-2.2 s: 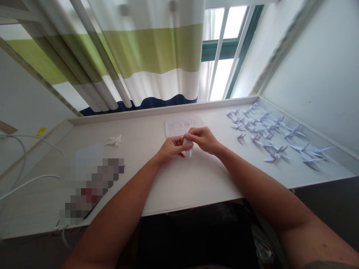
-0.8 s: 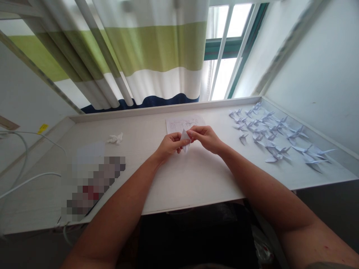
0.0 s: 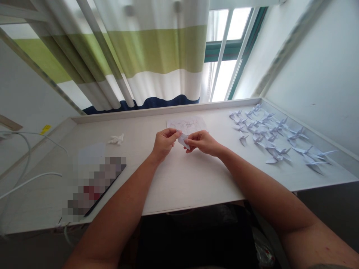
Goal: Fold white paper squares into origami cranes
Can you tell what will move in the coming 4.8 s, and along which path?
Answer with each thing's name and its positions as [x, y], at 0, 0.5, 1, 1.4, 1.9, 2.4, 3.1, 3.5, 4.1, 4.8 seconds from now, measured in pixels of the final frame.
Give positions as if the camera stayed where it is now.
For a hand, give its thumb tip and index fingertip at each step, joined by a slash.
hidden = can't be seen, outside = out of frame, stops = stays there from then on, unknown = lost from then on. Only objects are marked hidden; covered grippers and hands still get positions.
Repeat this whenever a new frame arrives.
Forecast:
partly folded white paper crane: [183, 140] [182, 139] [183, 139] [184, 139] [184, 140] [187, 140] [181, 132] [183, 135] [184, 138] [185, 140]
left hand: [183, 132]/[180, 135] [183, 132]/[180, 136] [182, 130]/[180, 136] [175, 121]/[177, 132] [183, 129]/[176, 139] [190, 135]/[185, 142] [184, 129]/[185, 133] [187, 131]/[187, 134] [186, 132]/[185, 138] [189, 136]/[189, 139]
right hand: [182, 141]/[186, 147] [182, 141]/[185, 148] [183, 142]/[190, 148] [183, 142]/[190, 149] [183, 143]/[193, 149] [185, 142]/[190, 149] [185, 136]/[183, 129] [183, 136]/[183, 131] [180, 138]/[184, 137] [181, 136]/[187, 137]

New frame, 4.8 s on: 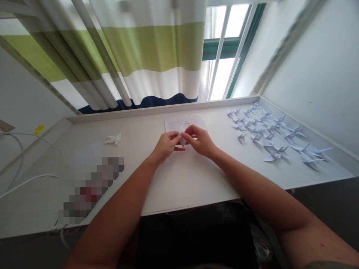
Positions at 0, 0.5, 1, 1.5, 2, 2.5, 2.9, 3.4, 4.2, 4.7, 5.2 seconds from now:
left hand: [188, 135]/[187, 138] [187, 136]/[186, 138] [184, 130]/[186, 136] [184, 133]/[184, 136] [187, 136]/[184, 131] [183, 133]/[181, 131] [186, 135]/[186, 137] [187, 135]/[183, 140] [189, 135]/[188, 138] [183, 142]/[186, 139] [177, 133]/[181, 133]
right hand: [179, 135]/[185, 137] [182, 138]/[183, 135] [184, 138]/[185, 137] [182, 138]/[183, 139] [181, 136]/[183, 135] [182, 134]/[183, 137] [184, 132]/[184, 135] [181, 135]/[185, 140] [180, 135]/[184, 135] [185, 135]/[186, 135] [182, 142]/[179, 144]

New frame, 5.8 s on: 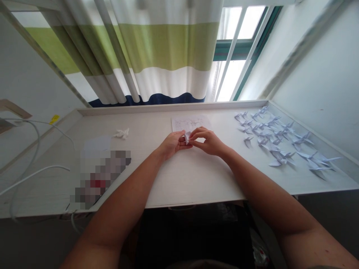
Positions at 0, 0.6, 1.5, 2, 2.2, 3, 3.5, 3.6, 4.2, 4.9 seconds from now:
left hand: [188, 130]/[190, 134] [194, 138]/[194, 136] [192, 135]/[194, 137] [191, 134]/[191, 137] [189, 136]/[190, 137] [192, 139]/[188, 134] [188, 136]/[184, 137] [188, 138]/[186, 136] [186, 135]/[187, 131] [191, 137]/[189, 134]
right hand: [189, 142]/[190, 144] [191, 131]/[193, 135] [191, 134]/[193, 132] [189, 134]/[192, 128] [190, 135]/[193, 139] [187, 137]/[190, 137] [191, 139]/[190, 135] [191, 139]/[190, 136] [190, 133]/[189, 133] [191, 129]/[191, 130]

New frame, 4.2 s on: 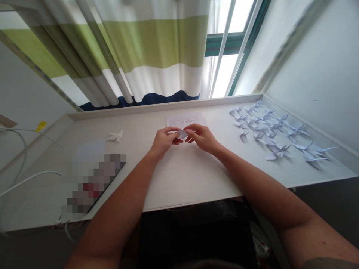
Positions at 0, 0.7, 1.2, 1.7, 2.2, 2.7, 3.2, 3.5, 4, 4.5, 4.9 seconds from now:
partly folded white paper crane: [182, 134] [185, 133] [191, 136] [192, 136] [189, 135] [189, 136] [188, 137] [189, 132] stops
left hand: [181, 134]/[182, 131] [186, 136]/[184, 133] [193, 139]/[192, 139] [190, 131]/[194, 132] [193, 137]/[193, 139] [193, 138]/[194, 139] [188, 131]/[191, 137] [189, 128]/[189, 133] [190, 130]/[190, 131] [191, 133]/[192, 133] [192, 133]/[190, 135]
right hand: [184, 132]/[184, 132] [185, 128]/[185, 129] [188, 122]/[182, 130] [192, 116]/[185, 128] [186, 123]/[184, 130] [188, 136]/[185, 136] [188, 136]/[185, 134] [188, 133]/[185, 130] stops

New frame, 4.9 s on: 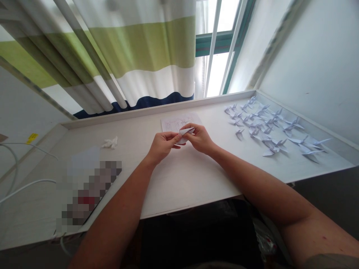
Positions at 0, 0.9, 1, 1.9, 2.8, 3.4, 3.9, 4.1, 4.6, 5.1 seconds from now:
partly folded white paper crane: [184, 135] [184, 135] [186, 134] [175, 129] [175, 133] [184, 133] [183, 135] [184, 134] [183, 137] [185, 139]
left hand: [185, 135]/[184, 136] [187, 137]/[186, 142] [187, 136]/[186, 142] [177, 129]/[174, 132] [179, 131]/[176, 129] [187, 134]/[180, 132] [185, 133]/[181, 133] [185, 136]/[181, 134] [183, 134]/[181, 133] [187, 134]/[183, 134]
right hand: [181, 135]/[180, 132] [183, 129]/[184, 128] [183, 130]/[184, 128] [175, 134]/[179, 129] [176, 131]/[180, 133] [182, 132]/[181, 132] [182, 129]/[185, 134] [184, 128]/[184, 132] [180, 130]/[182, 132] [181, 129]/[181, 130]

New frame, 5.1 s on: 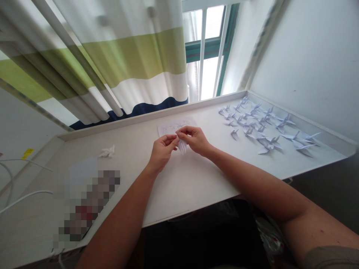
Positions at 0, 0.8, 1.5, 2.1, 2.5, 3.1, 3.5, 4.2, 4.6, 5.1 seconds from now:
partly folded white paper crane: [181, 143] [177, 143] [182, 142] [181, 139] [178, 139] [174, 137] [175, 135] [175, 139] [177, 138] [179, 146]
left hand: [182, 138]/[179, 138] [179, 137]/[174, 137] [185, 139]/[187, 144] [188, 141]/[187, 145] [185, 140]/[184, 144] [174, 138]/[177, 139] [171, 136]/[171, 129] [174, 136]/[172, 139] [175, 136]/[175, 140] [175, 146]/[179, 144]
right hand: [176, 134]/[177, 135] [174, 137]/[175, 138] [177, 130]/[177, 137] [178, 128]/[179, 135] [177, 131]/[179, 136] [176, 136]/[176, 137] [175, 138]/[182, 133] [175, 135]/[178, 139] [177, 134]/[180, 139] [180, 145]/[177, 146]

